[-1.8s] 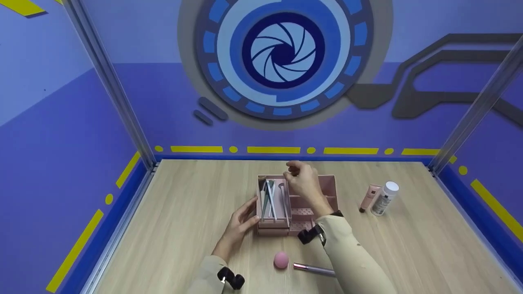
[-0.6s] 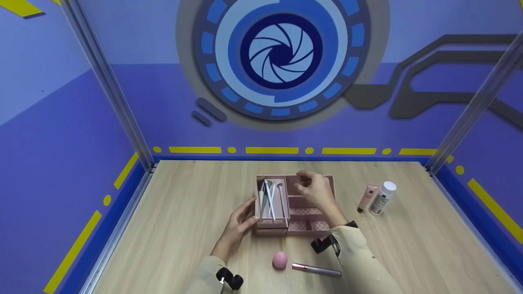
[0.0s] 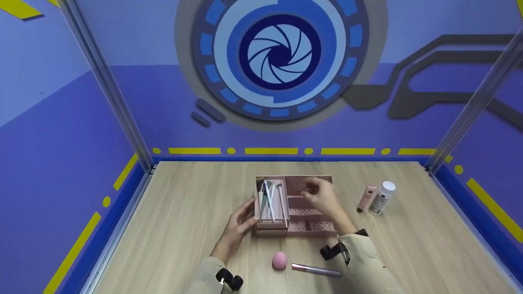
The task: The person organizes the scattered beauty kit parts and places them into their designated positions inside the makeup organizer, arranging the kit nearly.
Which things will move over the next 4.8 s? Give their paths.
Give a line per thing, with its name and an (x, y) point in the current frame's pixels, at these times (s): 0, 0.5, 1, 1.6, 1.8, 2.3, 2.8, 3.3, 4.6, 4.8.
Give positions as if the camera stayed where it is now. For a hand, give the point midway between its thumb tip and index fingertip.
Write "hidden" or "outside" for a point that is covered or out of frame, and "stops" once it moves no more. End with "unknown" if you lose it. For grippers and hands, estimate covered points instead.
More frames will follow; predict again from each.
right hand: (305, 190) (310, 197) (315, 203) (321, 212) (321, 216) (324, 230) (321, 246) (318, 253) (315, 270) (315, 270)

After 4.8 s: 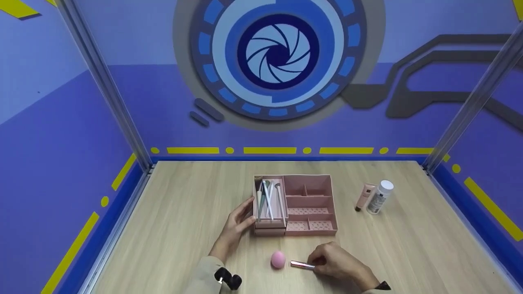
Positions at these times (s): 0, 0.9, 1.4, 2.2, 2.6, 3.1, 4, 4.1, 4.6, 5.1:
slim silver-pink makeup pen: (314, 268) (316, 245) (317, 231) (316, 211) (313, 204) (313, 208) (307, 210) stops
right hand: (314, 269) (318, 248) (319, 233) (318, 214) (315, 205) (314, 203) (309, 208) (309, 210) (306, 217) (301, 224)

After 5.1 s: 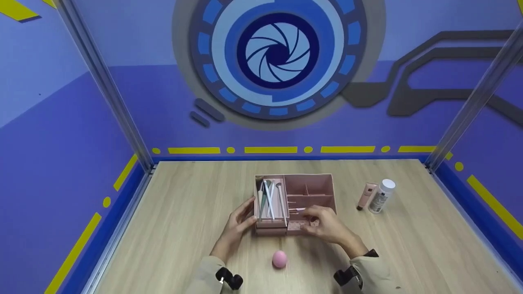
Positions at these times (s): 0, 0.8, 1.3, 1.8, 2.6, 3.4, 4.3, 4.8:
pink makeup sponge: (279, 259) (279, 259) (279, 259) (279, 259) (280, 260) (288, 251) (297, 238) (298, 232)
right hand: (302, 224) (292, 238) (283, 250) (277, 256) (277, 262) (286, 252) (296, 240) (298, 233)

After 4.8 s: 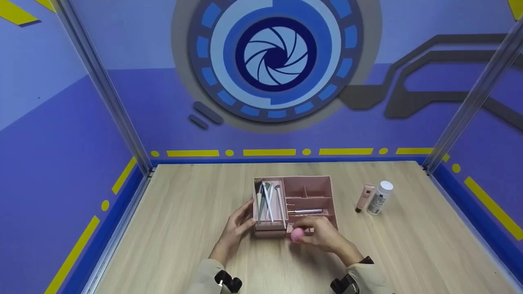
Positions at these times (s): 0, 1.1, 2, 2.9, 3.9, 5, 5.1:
right hand: (297, 235) (299, 228) (299, 224) (305, 222) (325, 206) (349, 198) (353, 196)

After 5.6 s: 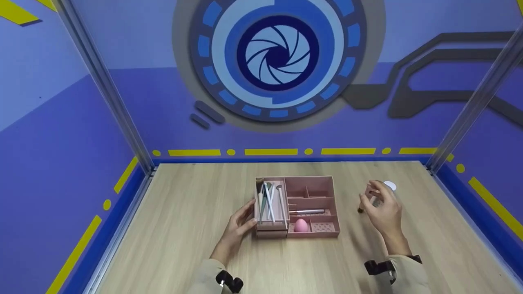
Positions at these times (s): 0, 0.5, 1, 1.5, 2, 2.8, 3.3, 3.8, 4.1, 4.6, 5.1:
right hand: (367, 191) (378, 188) (380, 185) (379, 184) (377, 185) (374, 186) (373, 187) (369, 190) (367, 194) (367, 195) (367, 188)

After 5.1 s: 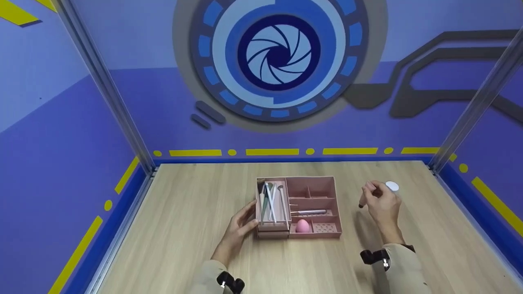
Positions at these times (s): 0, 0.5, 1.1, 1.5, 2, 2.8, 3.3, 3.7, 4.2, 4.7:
pink cosmetic tube with dark cap: (365, 194) (361, 186) (348, 180) (339, 178) (328, 177) (313, 182) (310, 187) stops
right hand: (369, 188) (365, 179) (352, 174) (343, 172) (332, 172) (316, 177) (312, 181) (310, 185) stops

